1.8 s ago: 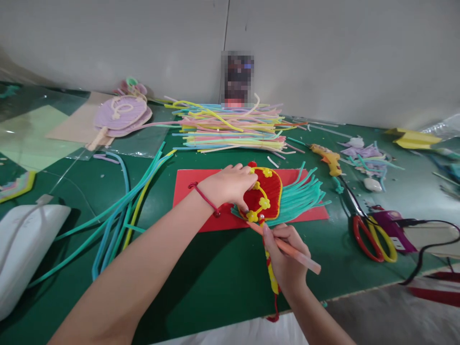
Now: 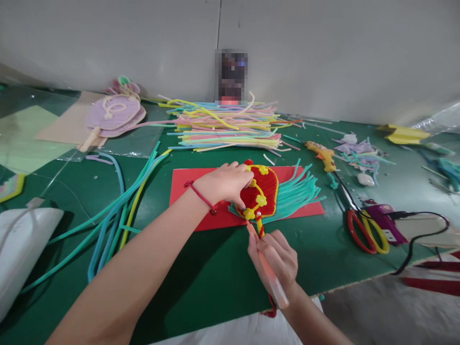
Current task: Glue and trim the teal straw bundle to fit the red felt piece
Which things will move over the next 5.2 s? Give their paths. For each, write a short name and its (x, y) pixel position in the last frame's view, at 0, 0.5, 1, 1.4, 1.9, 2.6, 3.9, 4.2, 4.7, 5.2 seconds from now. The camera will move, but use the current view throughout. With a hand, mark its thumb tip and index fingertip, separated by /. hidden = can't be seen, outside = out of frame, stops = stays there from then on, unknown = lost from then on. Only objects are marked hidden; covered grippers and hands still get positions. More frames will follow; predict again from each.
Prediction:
orange marker pen: (267, 264) (268, 262) (270, 264) (270, 264) (273, 259) (271, 259) (256, 253) (259, 258) (267, 262) (271, 261)
right hand: (253, 234)/(259, 260) (255, 234)/(260, 259) (254, 234)/(259, 259) (254, 234)/(258, 257) (259, 232)/(263, 256) (256, 231)/(261, 256) (243, 227)/(244, 245) (245, 233)/(247, 253) (253, 234)/(256, 257) (258, 232)/(260, 253)

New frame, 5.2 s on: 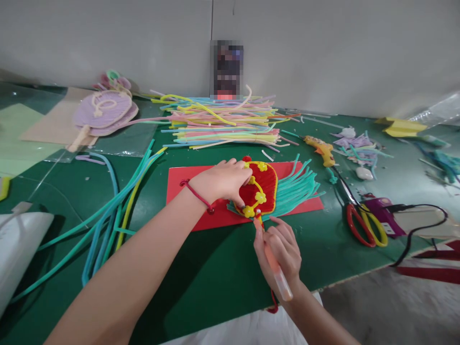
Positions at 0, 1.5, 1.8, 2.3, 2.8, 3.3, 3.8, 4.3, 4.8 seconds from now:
orange marker pen: (272, 259) (272, 255) (262, 255) (274, 248) (266, 254) (284, 253) (306, 220) (306, 215) (312, 213)
left hand: (243, 207)/(242, 187) (243, 207)/(242, 187) (243, 206)/(243, 187) (243, 207)/(242, 187) (244, 207)/(243, 187) (242, 205)/(243, 188) (261, 202)/(247, 182) stops
right hand: (258, 229)/(261, 251) (255, 229)/(258, 246) (248, 235)/(250, 237) (257, 233)/(255, 237) (252, 233)/(249, 237) (262, 235)/(261, 239) (290, 210)/(287, 221) (289, 206)/(284, 218) (299, 202)/(295, 217)

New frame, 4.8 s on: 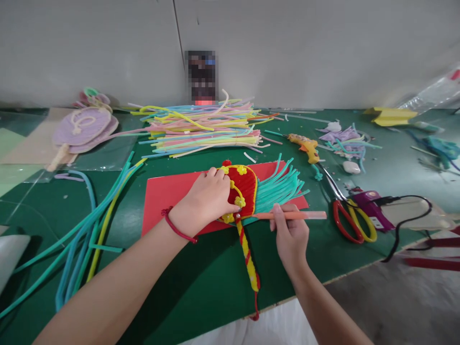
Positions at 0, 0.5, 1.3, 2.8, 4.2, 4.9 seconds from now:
orange marker pen: (289, 216) (284, 239) (240, 269) (292, 210) (289, 216) (290, 215)
left hand: (239, 208)/(226, 190) (238, 209)/(227, 188) (237, 208)/(225, 189) (249, 205)/(243, 198) stops
right hand: (275, 206)/(273, 221) (262, 224)/(262, 236) (225, 248)/(224, 254) (273, 204)/(273, 222) (269, 211)/(269, 224) (270, 208)/(271, 222)

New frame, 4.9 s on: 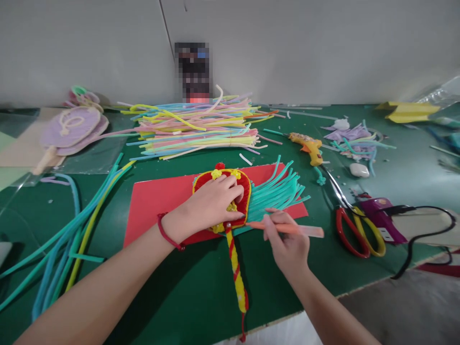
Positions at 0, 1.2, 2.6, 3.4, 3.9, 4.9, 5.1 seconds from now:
orange marker pen: (285, 228) (275, 226) (273, 203) (271, 198) (271, 197) (277, 189) (270, 198)
right hand: (263, 220)/(263, 236) (248, 224)/(259, 238) (254, 201)/(265, 213) (254, 195)/(263, 208) (255, 192)/(264, 205) (258, 188)/(268, 202) (253, 194)/(264, 207)

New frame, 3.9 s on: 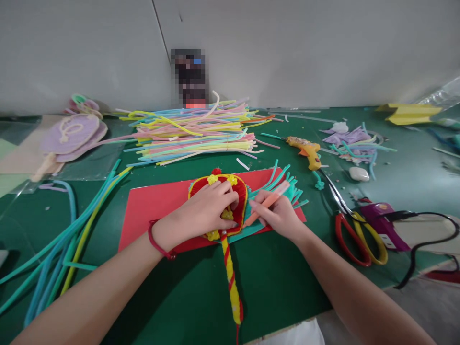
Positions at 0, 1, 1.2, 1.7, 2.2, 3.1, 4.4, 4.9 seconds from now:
orange marker pen: (267, 203) (272, 196) (266, 204) (271, 194) (271, 194) (276, 190) (273, 192) (269, 196)
right hand: (250, 198)/(260, 212) (254, 194)/(264, 208) (249, 200)/(259, 213) (255, 188)/(263, 203) (254, 190)/(263, 204) (259, 183)/(264, 197) (257, 187)/(263, 200) (253, 191)/(261, 203)

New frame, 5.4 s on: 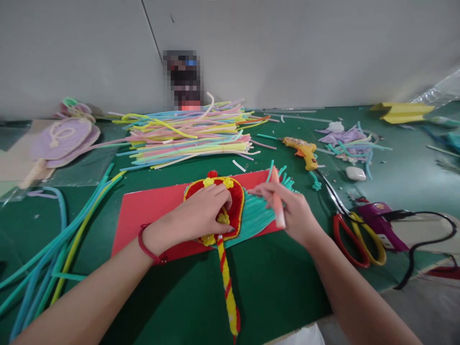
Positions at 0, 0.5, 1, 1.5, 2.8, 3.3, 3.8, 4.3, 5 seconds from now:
orange marker pen: (277, 198) (266, 238) (267, 223) (300, 222) (274, 196) (293, 182) (273, 179) (269, 181) (275, 180)
left hand: (233, 227)/(225, 214) (231, 227)/(223, 216) (231, 226)/(224, 216) (232, 227)/(226, 216) (232, 228)/(226, 215) (233, 227)/(232, 206) stops
right hand: (263, 193)/(254, 190) (250, 239)/(254, 242) (252, 228)/(253, 234) (286, 217)/(259, 209) (258, 185)/(265, 202) (281, 165)/(272, 179) (256, 168)/(262, 187) (248, 177)/(260, 193) (256, 168)/(260, 187)

